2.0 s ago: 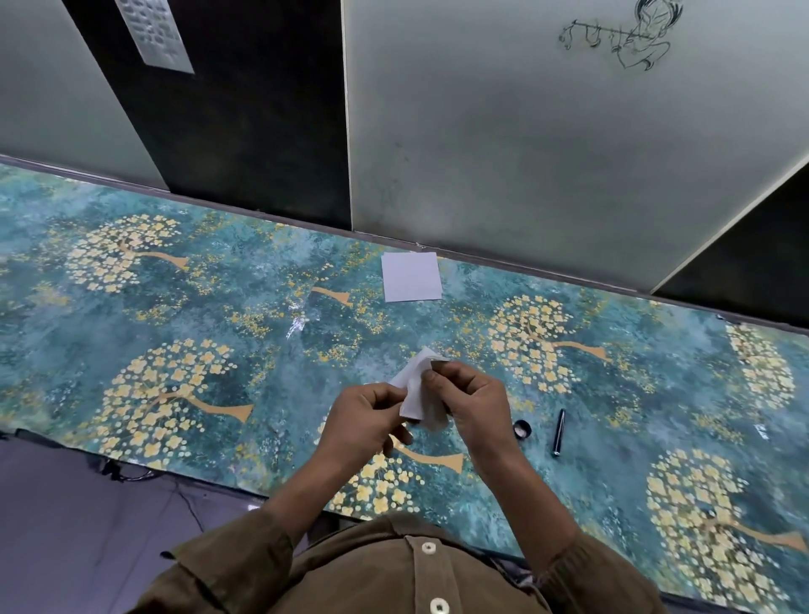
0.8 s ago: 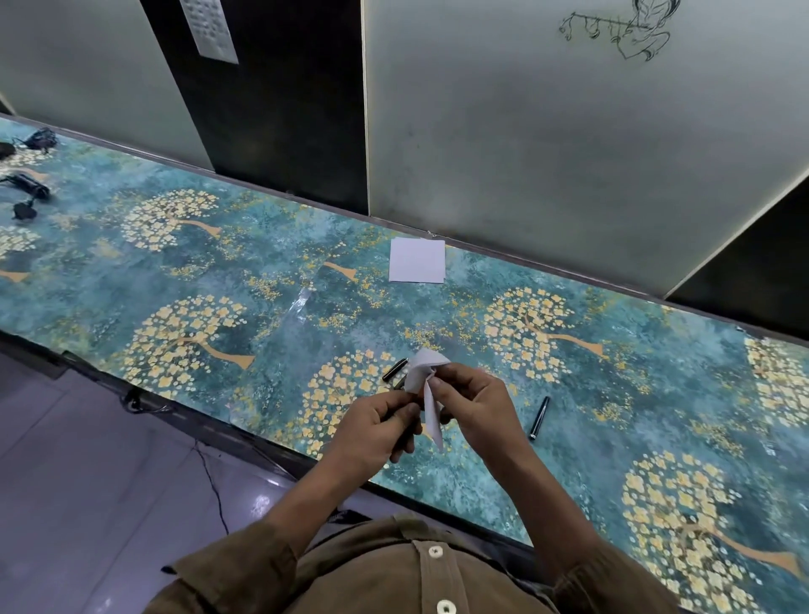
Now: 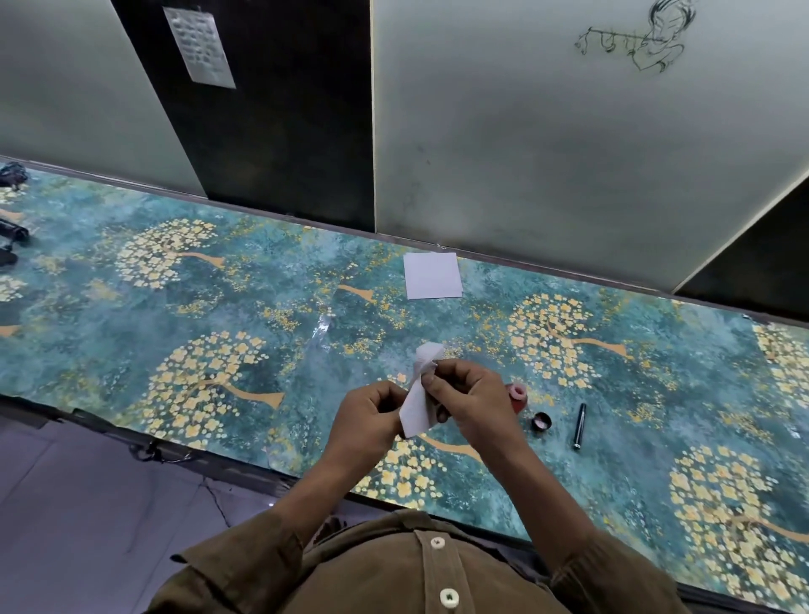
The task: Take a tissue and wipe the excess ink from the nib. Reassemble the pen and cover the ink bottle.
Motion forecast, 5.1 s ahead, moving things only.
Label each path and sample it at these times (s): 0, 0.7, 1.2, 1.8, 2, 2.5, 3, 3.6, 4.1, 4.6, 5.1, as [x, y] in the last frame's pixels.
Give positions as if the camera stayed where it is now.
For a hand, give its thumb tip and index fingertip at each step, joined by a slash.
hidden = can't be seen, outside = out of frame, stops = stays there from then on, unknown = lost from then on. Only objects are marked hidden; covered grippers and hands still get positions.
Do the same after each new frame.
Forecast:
white tissue: [421, 390] [348, 377] [340, 390] [340, 384] [342, 387] [302, 401] stops
red ink cartridge: hidden hidden [278, 345] [292, 346] [294, 354] [395, 389] [470, 416] [578, 412] [552, 399] [519, 382] [472, 336]
black pen barrel: [579, 427] [579, 427] [579, 427] [579, 427] [579, 427] [579, 427] [579, 427] [579, 427] [580, 414] [506, 396] [425, 363]
left hand: [415, 407]/[416, 413] [319, 379]/[333, 377] [270, 359]/[279, 362] [289, 362]/[296, 366] [292, 370]/[300, 375] [389, 399]/[393, 405] [442, 409]/[438, 409] [472, 413]/[472, 416] [480, 419]/[482, 420] [499, 389]/[526, 364] [428, 373]/[436, 365]
right hand: [425, 377]/[421, 380] [344, 359]/[339, 359] [334, 389]/[338, 370] [335, 395]/[336, 381] [346, 385]/[346, 375] [390, 396]/[385, 394] [469, 409]/[463, 414] [571, 411]/[576, 420] [580, 430]/[581, 435] [505, 389]/[514, 392] [467, 334]/[466, 331]

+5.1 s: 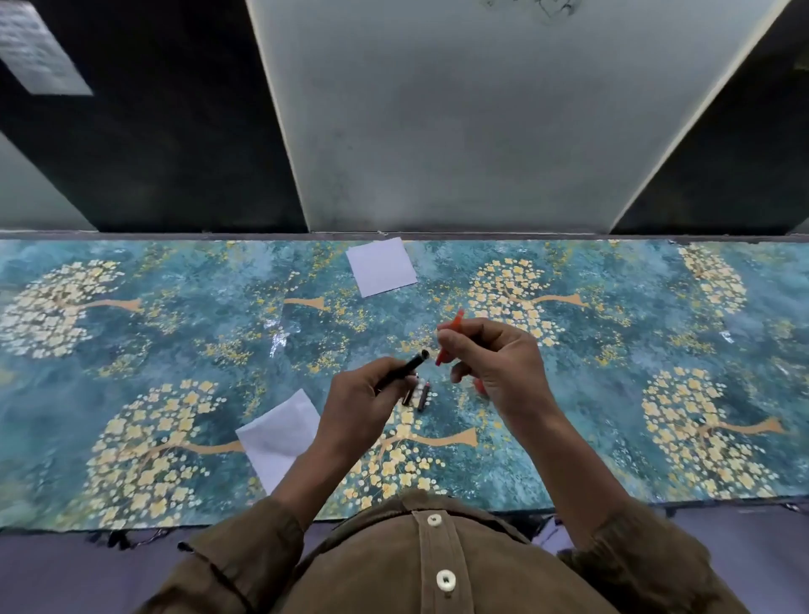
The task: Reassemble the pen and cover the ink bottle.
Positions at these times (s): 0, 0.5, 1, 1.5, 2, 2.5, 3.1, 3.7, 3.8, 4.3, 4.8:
red ink cartridge: [450, 337] [390, 322] [372, 344] [362, 352] [367, 357] [372, 354] hidden hidden hidden hidden hidden
black pen barrel: [403, 371] [366, 372] [363, 371] [351, 381] [361, 381] [359, 377] [361, 375] [369, 375] [370, 376] [374, 382] [374, 383]
pen nib section: [423, 398] [423, 398] [423, 398] [423, 398] [424, 394] [383, 325] [375, 349] [383, 334] stops
left hand: [410, 381]/[416, 371] [377, 382]/[380, 377] [372, 383]/[376, 375] [359, 391]/[365, 378] [362, 398]/[372, 388] [359, 391]/[373, 378] [361, 387]/[375, 372] [366, 391]/[382, 378] [369, 392]/[382, 379] [375, 397]/[387, 383] [373, 397]/[387, 388]
right hand: [445, 336]/[442, 333] [379, 337]/[374, 327] [374, 372]/[369, 339] [421, 386]/[434, 383] [423, 398]/[428, 394] [384, 325]/[380, 314] [375, 349]/[376, 340] [372, 347]/[371, 344] [369, 348]/[378, 351] [378, 354]/[379, 352] [381, 353]/[373, 350]

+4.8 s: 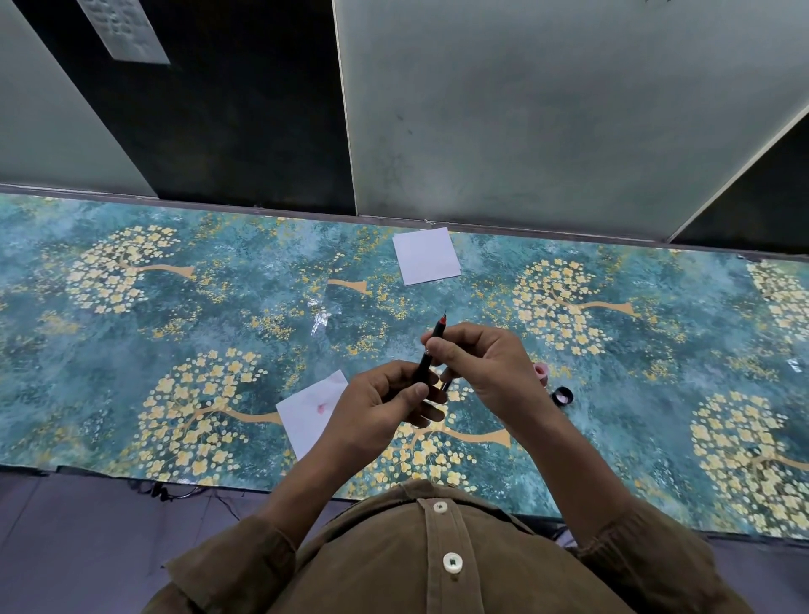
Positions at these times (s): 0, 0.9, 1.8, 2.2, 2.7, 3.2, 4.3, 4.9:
black pen barrel: [421, 373] [423, 403] [427, 407] [430, 405] [422, 412] [408, 421] [389, 417] [386, 406]
pen nib section: [439, 330] [441, 346] [454, 349] [458, 351] [449, 352] [430, 362] [402, 367] [403, 353]
black pen cap: [446, 385] hidden hidden hidden hidden hidden [449, 374] [432, 315]
left hand: [419, 387]/[434, 379] [428, 381]/[448, 383] [437, 385]/[454, 393] [441, 385]/[456, 393] [431, 388]/[448, 396] [415, 395]/[435, 402] [397, 396]/[407, 384] [394, 383]/[406, 372]
right hand: [432, 344]/[425, 340] [432, 364]/[427, 361] [442, 362]/[435, 361] [440, 362]/[447, 371] [439, 365]/[431, 357] [420, 373]/[417, 377] [436, 380]/[462, 367] [426, 315]/[425, 320]

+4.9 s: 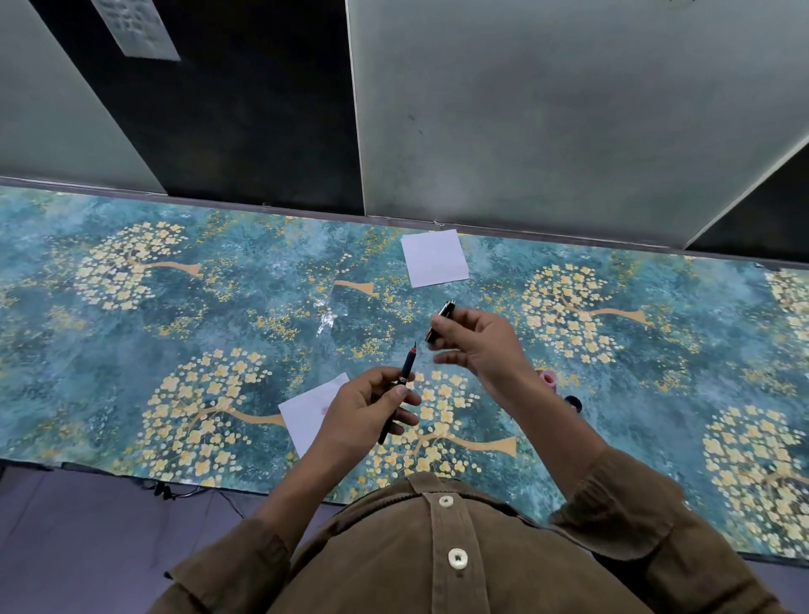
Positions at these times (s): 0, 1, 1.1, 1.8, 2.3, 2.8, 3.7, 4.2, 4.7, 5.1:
black pen barrel: [391, 413] [395, 414] [396, 415] [401, 425] [404, 413] [421, 383] [438, 363] stops
black pen cap: [440, 322] [420, 358] [420, 362] [428, 361] [427, 351] [436, 350] [442, 326] stops
left hand: [399, 390]/[412, 379] [404, 394]/[416, 384] [406, 397]/[416, 388] [410, 395]/[428, 391] [415, 385]/[427, 374] [429, 382]/[440, 378] [405, 363]/[401, 359] [383, 379]/[386, 375] [321, 421]/[324, 421] [313, 431]/[313, 431]
right hand: [434, 322]/[433, 326] [411, 361]/[415, 359] [409, 365]/[419, 366] [423, 367]/[424, 358] [421, 354]/[421, 354] [427, 353]/[433, 366] [436, 340]/[445, 341] [451, 377]/[457, 372] [382, 425]/[388, 418] [344, 419]/[363, 412]

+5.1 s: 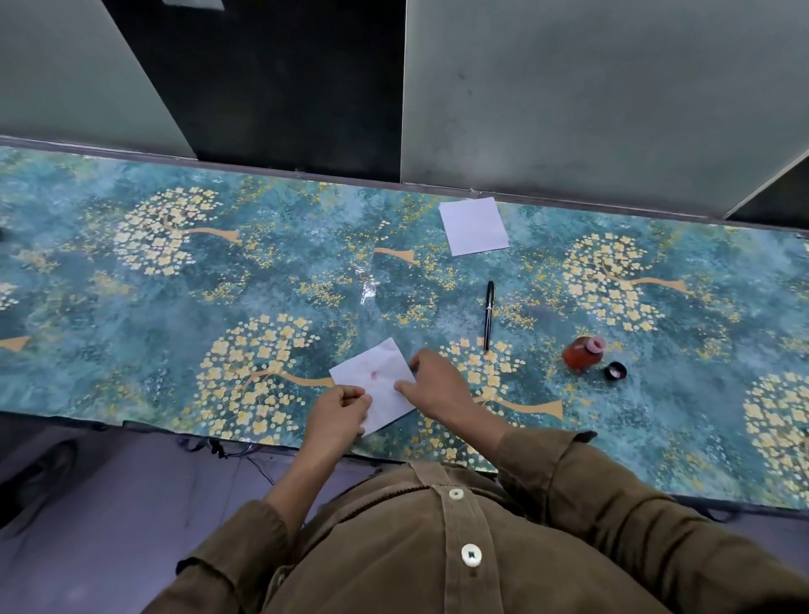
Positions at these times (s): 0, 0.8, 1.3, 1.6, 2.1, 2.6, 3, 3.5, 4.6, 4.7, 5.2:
white tissue: [375, 384] [450, 400] [576, 491] [650, 582] [653, 584] [629, 555] hidden hidden hidden hidden hidden
black bottle cap: [614, 371] [614, 371] [614, 371] [614, 371] [614, 371] [614, 371] [614, 371] [614, 371] [619, 349] [616, 349] [604, 342]
left hand: [366, 394]/[365, 394] [432, 411]/[434, 414] [511, 450]/[526, 471] [598, 529]/[581, 563] [619, 555]/[625, 561] [614, 559]/[611, 561] [642, 556]/[639, 563] [528, 424]/[534, 437] [613, 369]/[589, 330] [614, 357]/[605, 342] [600, 355]/[601, 336]
right hand: [395, 382]/[413, 376] [473, 412]/[473, 402] [589, 480]/[566, 481] [624, 580]/[625, 564] [640, 609]/[637, 610] [615, 575]/[615, 581] [658, 598]/[654, 596] [614, 450]/[605, 452] [618, 358]/[616, 340] [617, 357]/[611, 343] [605, 348]/[594, 336]

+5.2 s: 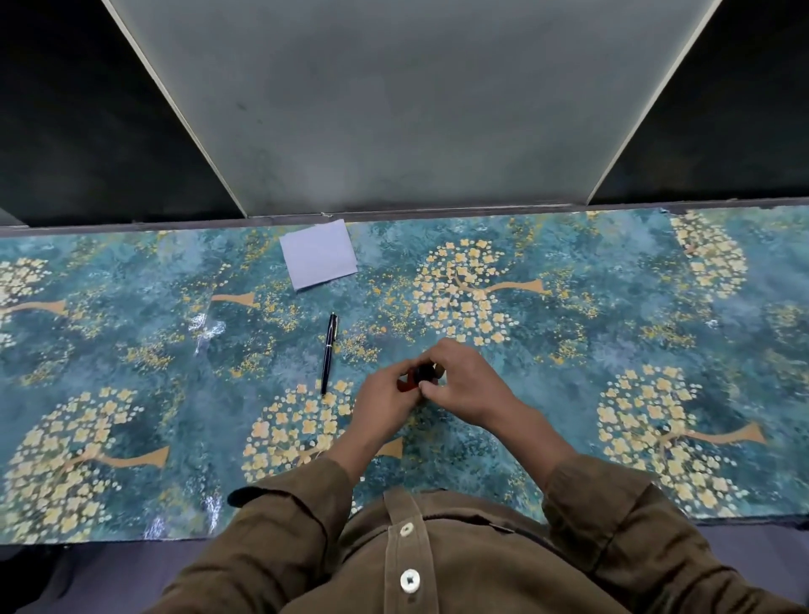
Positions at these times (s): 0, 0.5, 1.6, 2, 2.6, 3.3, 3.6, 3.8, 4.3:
black pen barrel: [326, 371] [326, 371] [326, 371] [326, 371] [326, 371] [326, 371] [326, 371] [326, 371] [328, 352]
red ink bottle: [412, 380] [415, 386] [414, 386] [415, 383] [413, 385] [411, 382] [412, 384] [414, 384] [375, 351]
black bottle cap: [426, 372] [421, 374] [422, 374] [423, 371] [421, 375] [422, 373] [420, 373] [420, 373] [379, 339]
left hand: [425, 386]/[430, 363] [418, 395]/[429, 364] [422, 397]/[428, 363] [418, 398]/[429, 364] [422, 396]/[430, 363] [429, 386]/[430, 366] [413, 394]/[427, 361] [415, 394]/[428, 364] [339, 345]/[319, 348]
right hand: [422, 381]/[416, 368] [407, 379]/[419, 352] [408, 385]/[420, 356] [402, 380]/[435, 362] [408, 385]/[420, 358] [420, 378]/[412, 361] [413, 380]/[431, 366] [414, 382]/[428, 368] [367, 350]/[379, 341]

